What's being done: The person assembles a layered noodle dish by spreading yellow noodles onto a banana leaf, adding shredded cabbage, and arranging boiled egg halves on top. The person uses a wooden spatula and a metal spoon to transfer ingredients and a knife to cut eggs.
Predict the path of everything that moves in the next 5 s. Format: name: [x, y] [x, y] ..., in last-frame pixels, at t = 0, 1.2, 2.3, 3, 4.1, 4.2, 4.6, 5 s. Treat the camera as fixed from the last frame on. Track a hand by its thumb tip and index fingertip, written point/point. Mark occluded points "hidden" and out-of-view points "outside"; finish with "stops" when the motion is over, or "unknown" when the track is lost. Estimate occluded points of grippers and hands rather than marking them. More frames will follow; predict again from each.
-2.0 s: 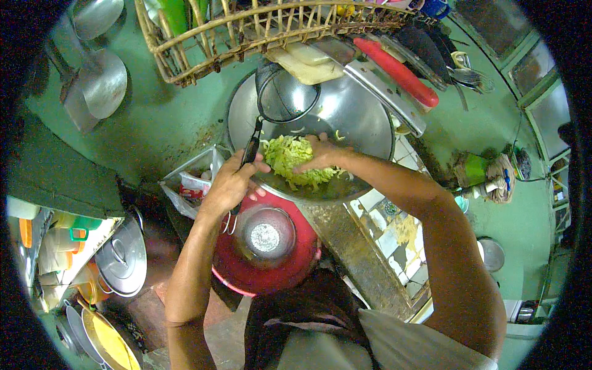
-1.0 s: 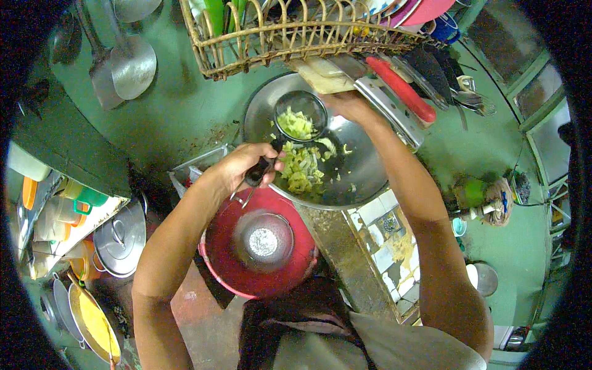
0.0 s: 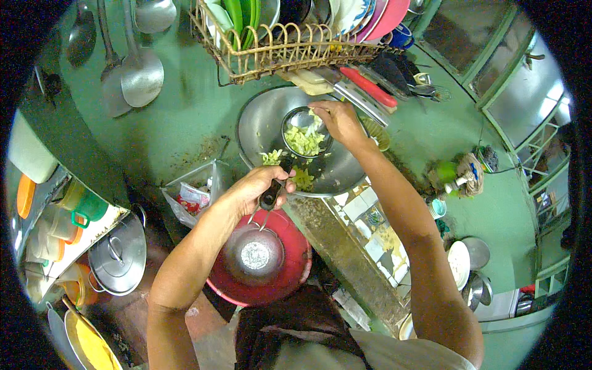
black-handled mesh strainer: [306, 133] outside hidden [71, 346] hidden hidden [69, 339] [71, 342]
portion of shredded cabbage: [304, 140] outside hidden [72, 350] hidden hidden [68, 340] [71, 341]
left hand: [286, 173]/[294, 174] outside outside unknown
right hand: [316, 111]/[312, 108] outside unknown

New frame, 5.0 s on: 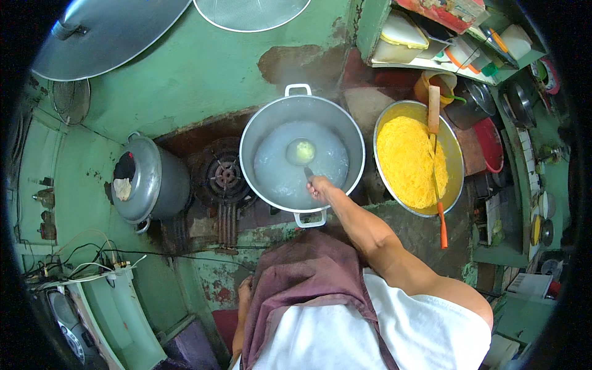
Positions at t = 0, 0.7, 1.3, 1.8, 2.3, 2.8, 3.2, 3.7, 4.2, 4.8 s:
black-handled mesh strainer: [302, 153] [310, 159] [312, 150] [304, 165] [325, 166] [313, 160] [321, 161] [327, 170] [321, 174] [317, 176]
portion of shredded cabbage: [304, 151] [311, 161] [311, 153] [312, 156] [312, 159] [313, 162] [318, 161] [329, 172] [320, 177] [318, 180]
left hand: [249, 278]/[253, 276] [249, 254]/[252, 256] [246, 246]/[249, 247] [248, 276]/[253, 281] [236, 220]/[240, 224] [241, 247]/[245, 249] [244, 259]/[248, 261] [275, 283]/[277, 282] [266, 308]/[270, 307] [279, 276]/[273, 266]
right hand: [307, 178]/[306, 183] [310, 183]/[308, 187] [325, 188]/[323, 194] [313, 197]/[315, 198] [331, 185]/[334, 190] [313, 180]/[313, 186] [343, 195]/[344, 201] [353, 187]/[353, 194] [355, 179]/[363, 175] [355, 184]/[365, 191]

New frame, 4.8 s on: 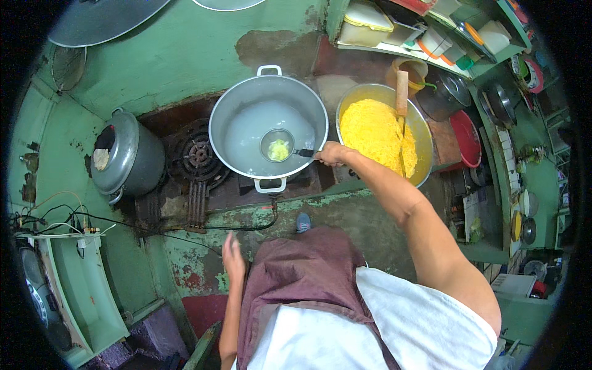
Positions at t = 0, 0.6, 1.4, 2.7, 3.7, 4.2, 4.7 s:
left hand: [236, 244]/[231, 235] [317, 238]/[319, 234] [236, 293]/[242, 292] [232, 272]/[235, 269] [224, 267]/[235, 270] [227, 265]/[235, 266] [224, 263]/[230, 262]
right hand: [315, 156]/[325, 163] [311, 167]/[320, 175] [317, 143]/[322, 142] [313, 160]/[320, 165] [308, 161]/[317, 172] stops

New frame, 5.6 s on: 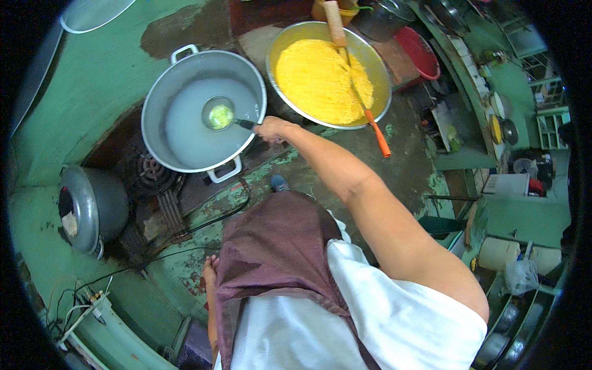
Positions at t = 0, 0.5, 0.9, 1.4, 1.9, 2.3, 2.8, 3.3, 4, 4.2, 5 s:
black-handled mesh strainer: [218, 114] [222, 123] [213, 120] [141, 71] [160, 81] [196, 110] [333, 71] [457, 41] [510, 136] [508, 132] [485, 60]
portion of shredded cabbage: [220, 117] [225, 127] [215, 123] [149, 59] [168, 77] [205, 117] [355, 80] [458, 46] [508, 144] [496, 136] [497, 131]
left hand: [206, 256]/[213, 254] [232, 270]/[237, 266] [240, 265]/[244, 262] [223, 261]/[229, 258] [245, 269]/[250, 268] [240, 258]/[246, 257] [295, 185]/[297, 187] [355, 130]/[354, 135] [401, 81]/[396, 85] [414, 89]/[408, 93] [423, 89]/[420, 93]
right hand: [254, 131]/[265, 138] [257, 132]/[265, 134] [256, 140]/[264, 146] [219, 128]/[216, 135] [218, 125]/[226, 138] [236, 142]/[240, 152] [372, 119]/[375, 124] [465, 73]/[466, 76] [495, 144]/[494, 149] [490, 145]/[491, 149] [490, 86]/[487, 89]

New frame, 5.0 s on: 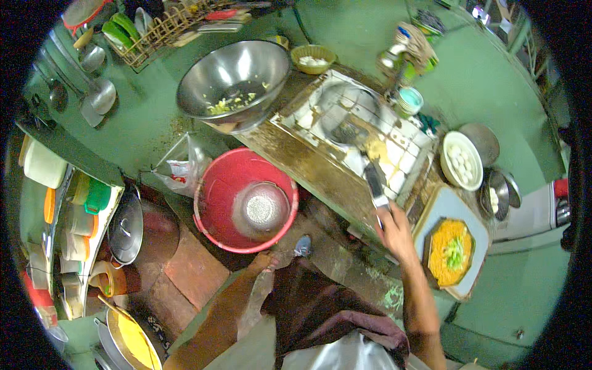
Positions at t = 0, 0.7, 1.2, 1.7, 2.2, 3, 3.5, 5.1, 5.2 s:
black-handled mesh strainer: [350, 116] [229, 88] stops
small kitchen knife: hidden hidden hidden [451, 152] [490, 270] [466, 252] [445, 257] [447, 261] [446, 263]
peeled boiled egg: hidden hidden [486, 179] [486, 179] [461, 178] [401, 177] [392, 175] [408, 186] [408, 186]
left hand: [274, 253]/[278, 256] [264, 229]/[272, 232] [347, 192]/[346, 201] [458, 173]/[453, 177] [476, 182]/[475, 175] [411, 178]/[408, 173] [397, 176]/[397, 171] [414, 185]/[413, 179] [414, 185]/[414, 179]
right hand: [382, 208]/[379, 213] [264, 95]/[269, 96] [463, 185]/[462, 188] [457, 164]/[455, 165] [489, 277]/[487, 277] [466, 263]/[467, 262] [443, 270]/[446, 268] [443, 285]/[449, 278] [444, 283]/[449, 276]

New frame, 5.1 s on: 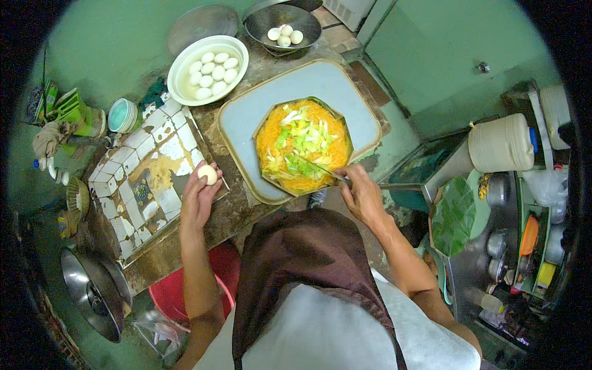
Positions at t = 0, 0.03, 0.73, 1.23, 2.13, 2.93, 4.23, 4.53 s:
small kitchen knife: [324, 169] [325, 173] [289, 183] [309, 160] [332, 149] [340, 160] [322, 185] [341, 163]
peeled boiled egg: [207, 175] [207, 175] [207, 185] [207, 186] [218, 174] [217, 176] [302, 168] [316, 182]
left hand: [203, 177]/[204, 163] [203, 177]/[204, 163] [201, 177]/[206, 169] [204, 184]/[208, 173] [215, 174]/[216, 161] [217, 176]/[216, 163] [311, 174]/[299, 150] [328, 192]/[315, 165]
right hand: [348, 191]/[346, 179] [347, 190]/[343, 179] [310, 192]/[308, 182] [328, 177]/[327, 168] [350, 164]/[349, 156] [360, 181]/[358, 169] [335, 208]/[333, 202] [346, 187]/[344, 180]

